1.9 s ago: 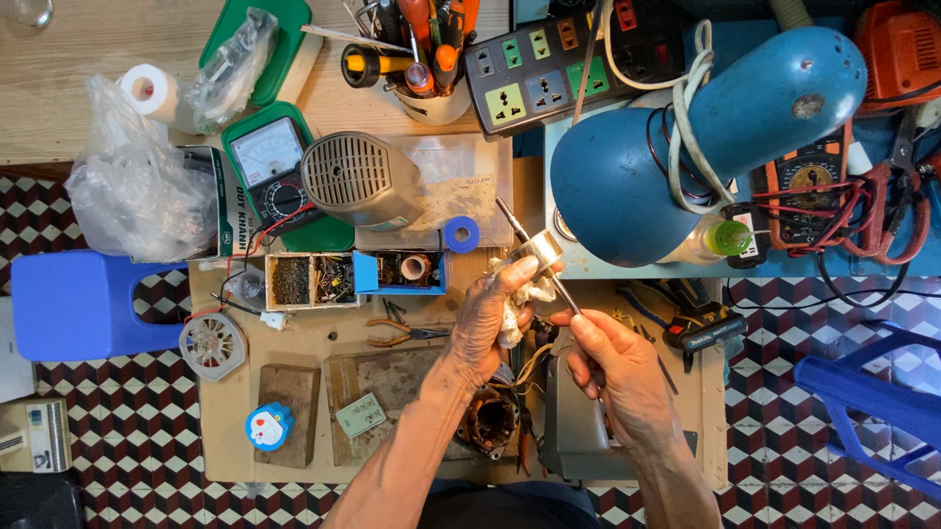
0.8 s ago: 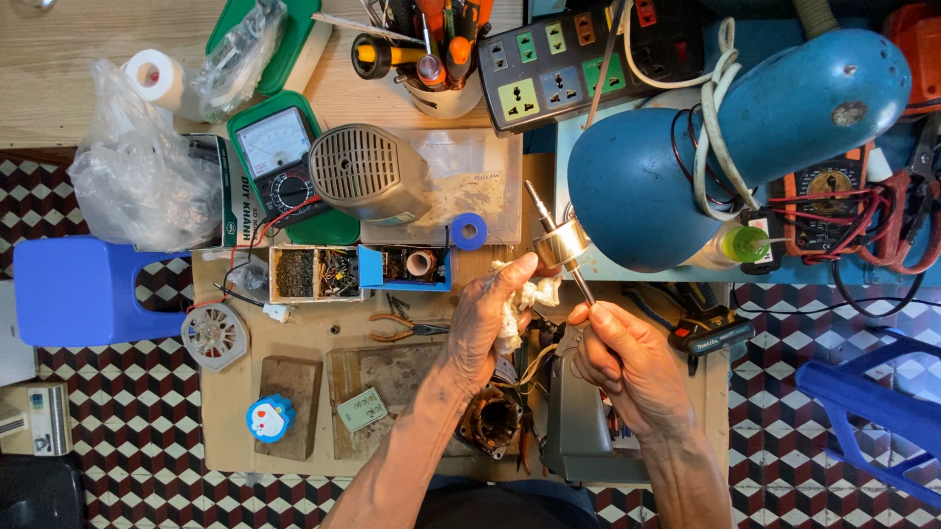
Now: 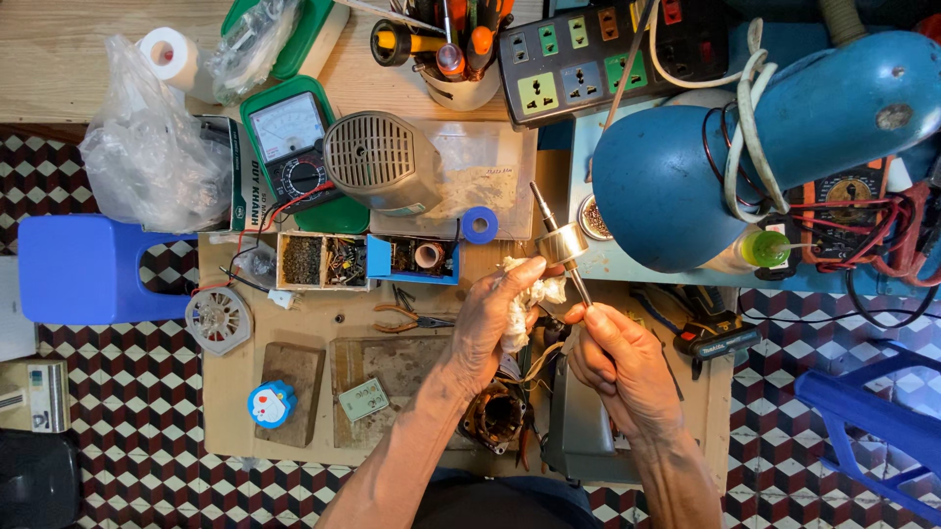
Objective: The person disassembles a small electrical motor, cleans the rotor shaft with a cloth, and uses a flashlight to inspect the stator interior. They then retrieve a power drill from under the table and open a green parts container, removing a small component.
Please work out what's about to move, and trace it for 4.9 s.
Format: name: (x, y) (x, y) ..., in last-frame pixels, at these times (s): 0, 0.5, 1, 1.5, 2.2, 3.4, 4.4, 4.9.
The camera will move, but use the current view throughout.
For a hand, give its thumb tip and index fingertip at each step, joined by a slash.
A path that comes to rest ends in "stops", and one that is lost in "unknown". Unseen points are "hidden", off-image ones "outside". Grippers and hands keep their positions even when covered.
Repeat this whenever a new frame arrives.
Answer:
left hand: (534, 262)/(559, 273) (549, 268)/(544, 285) (551, 269)/(546, 286) (538, 256)/(563, 268) (543, 255)/(551, 276) (538, 251)/(553, 259) stops
right hand: (596, 311)/(570, 323) (588, 316)/(564, 318) (585, 322)/(572, 306) (583, 323)/(574, 305) (591, 319)/(591, 301) (588, 326)/(599, 305) (571, 328)/(587, 306) (575, 326)/(583, 306)

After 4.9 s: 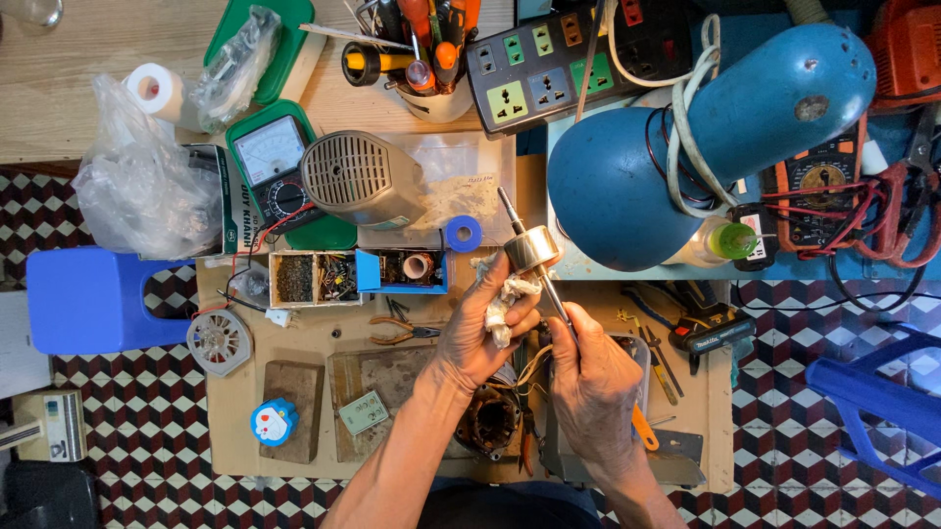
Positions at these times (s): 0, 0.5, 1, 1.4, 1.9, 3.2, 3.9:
metal motor rotor with shaft: (531, 250) (553, 247) (557, 255) (554, 267) (523, 348) outside (547, 397)
stained white cleaning cloth: (504, 303) (454, 320) (414, 352) (412, 367) hidden (438, 392) (390, 381)
left hand: (496, 253)/(534, 257) (467, 291)/(480, 306) (412, 347)/(419, 349) (413, 353)/(415, 344) (389, 348)/(401, 392) (447, 399)/(446, 380) (474, 409)/(486, 371)
right hand: (556, 325)/(564, 304) (610, 304)/(579, 312) (613, 310)/(580, 325) (612, 327)/(579, 341) (584, 419)/(551, 433) outside (605, 473)/(575, 479)

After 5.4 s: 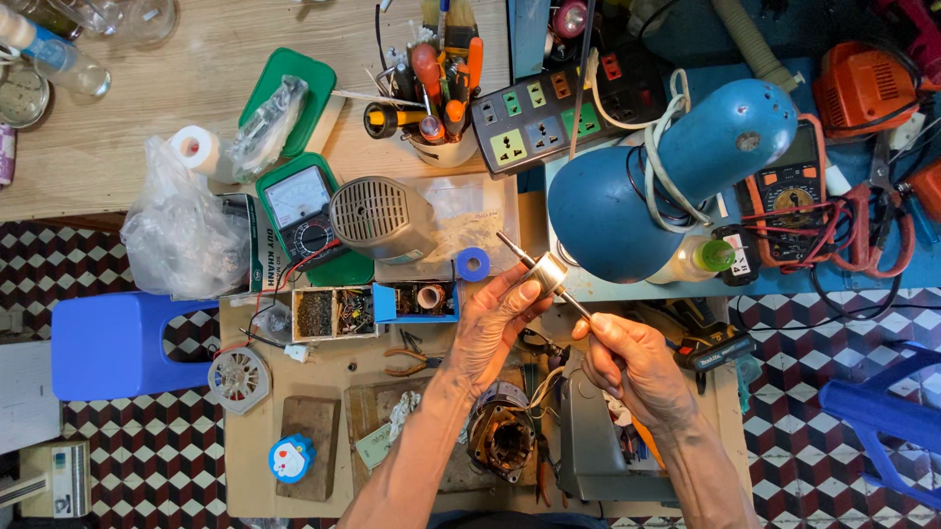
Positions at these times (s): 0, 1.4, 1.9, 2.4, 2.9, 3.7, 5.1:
metal motor rotor with shaft: (547, 273) (539, 277) (543, 279) (546, 287) (526, 280) stops
left hand: (530, 290)/(539, 267) (530, 297)/(534, 274) (536, 299)/(542, 277) (537, 306)/(544, 285) (516, 299)/(520, 276) (508, 300)/(514, 275) (515, 289)/(514, 283)
right hand: (604, 318)/(580, 338) (593, 325)/(568, 341) (598, 328)/(572, 343) (600, 332)/(574, 347) (655, 315)/(603, 331) (625, 333)/(599, 347) (619, 336)/(597, 353)

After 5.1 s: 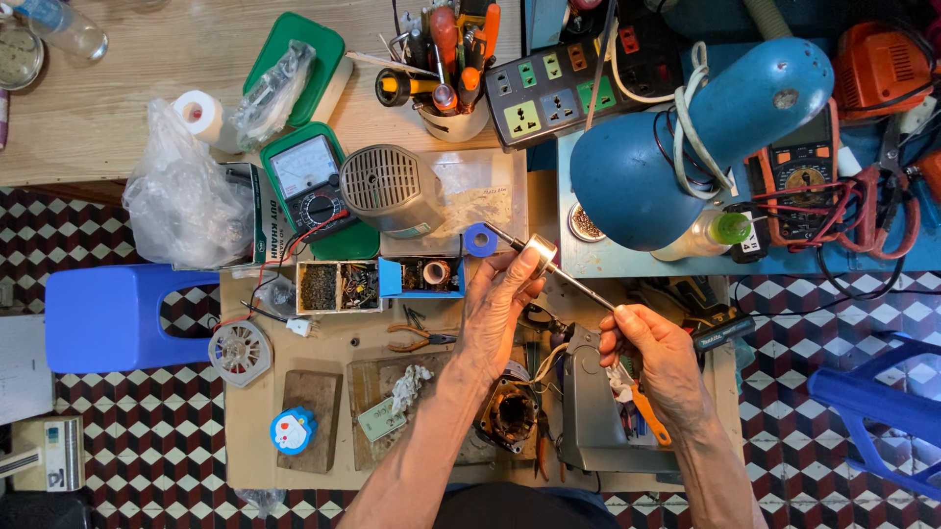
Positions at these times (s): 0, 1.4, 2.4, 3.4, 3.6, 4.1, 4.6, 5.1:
metal motor rotor with shaft: (538, 253) (406, 420) (444, 423) stops
small crumpled white cloth scrap: hidden (459, 407) (459, 407) (463, 393) (446, 402) outside (496, 481) (444, 410)
left hand: (526, 261)/(524, 257) (407, 412)/(412, 407) (447, 407)/(436, 411) (461, 383)/(462, 371) (430, 403)/(430, 391) outside outside (427, 396)/(429, 355)
right hand: (626, 312)/(603, 328) (586, 432)/(574, 409) outside/(608, 512) outside outside/(531, 514) (577, 517)/(558, 500) outside/(553, 486) (732, 335)/(770, 305)

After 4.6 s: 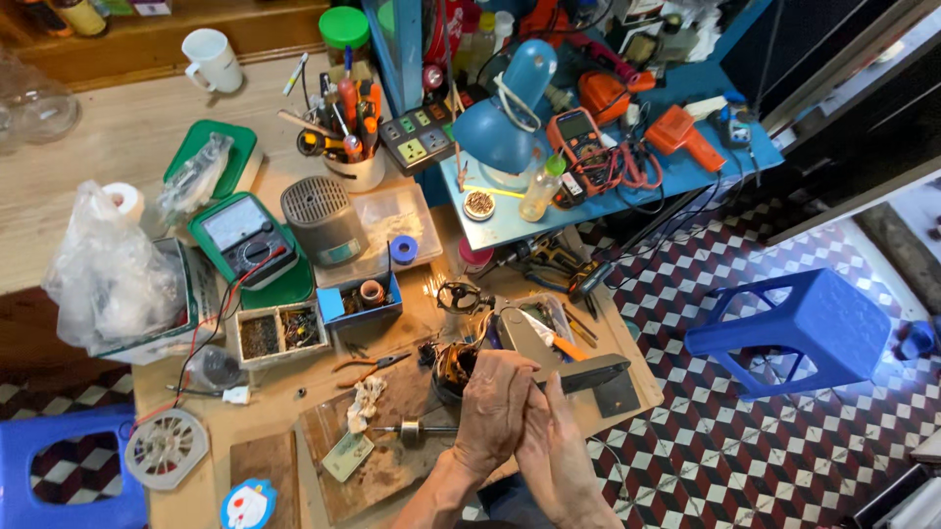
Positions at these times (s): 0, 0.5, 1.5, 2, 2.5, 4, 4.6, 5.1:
small crumpled white cloth scrap: (461, 403) (403, 366) hidden hidden hidden hidden hidden hidden
black and yellow flashlight with white label: hidden hidden (573, 280) (512, 382) (513, 384) (507, 319) (522, 350) (527, 365)
left hand: (527, 381)/(533, 369) (387, 346)/(380, 324) (463, 394)/(409, 369) (479, 394)/(427, 349) (483, 389)/(436, 347) (480, 407)/(437, 360) (479, 414)/(433, 366) (469, 408)/(420, 373)
right hand: (560, 376)/(502, 367) (574, 239)/(589, 223) (572, 299)/(586, 272) (497, 402)/(510, 350) (502, 402)/(516, 352) (493, 328)/(504, 299) (515, 361)/(529, 325) (528, 379)/(537, 344)

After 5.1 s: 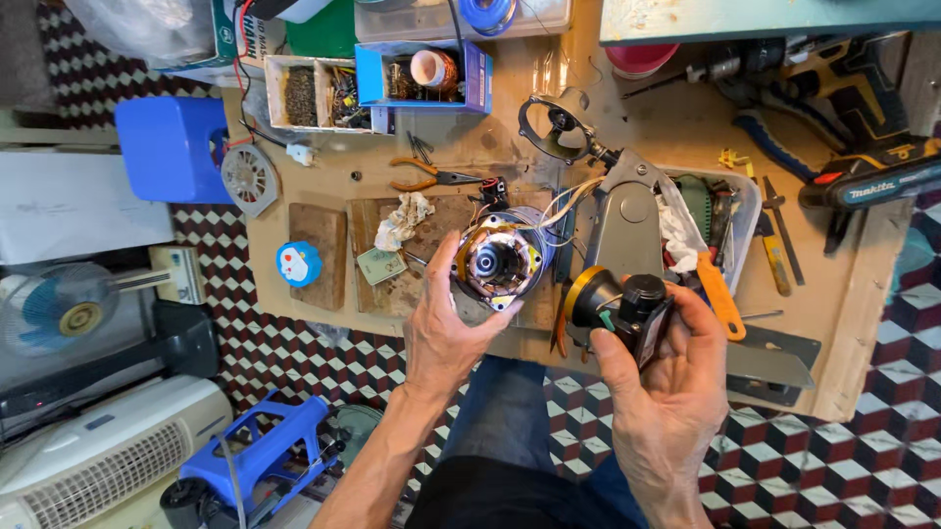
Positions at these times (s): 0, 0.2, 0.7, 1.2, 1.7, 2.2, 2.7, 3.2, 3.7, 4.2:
black and yellow flashlight with white label: (620, 312) (610, 301) (611, 336) (616, 310) (604, 292) (592, 265) (603, 249) (580, 219) (563, 227) (570, 283)
motor stator housing with copper windings: (497, 264) (491, 259) (476, 258) (472, 256) (467, 259) (460, 264) (470, 267) (498, 256) stops
left hand: (514, 307)/(450, 236) (503, 300)/(444, 232) (489, 294)/(432, 227) (484, 294)/(434, 229) (476, 302)/(426, 234) (475, 308)/(419, 242) (489, 310)/(425, 243) (516, 308)/(452, 236) (516, 334)/(473, 241) (516, 319)/(477, 232)
right hand: (604, 338)/(669, 283) (596, 332)/(648, 278) (587, 366)/(648, 308) (596, 335)/(642, 273) (586, 316)/(619, 251) (572, 286)/(601, 224) (578, 269)/(613, 202) (553, 232)/(589, 176) (539, 239)/(592, 183) (543, 308)/(607, 235)

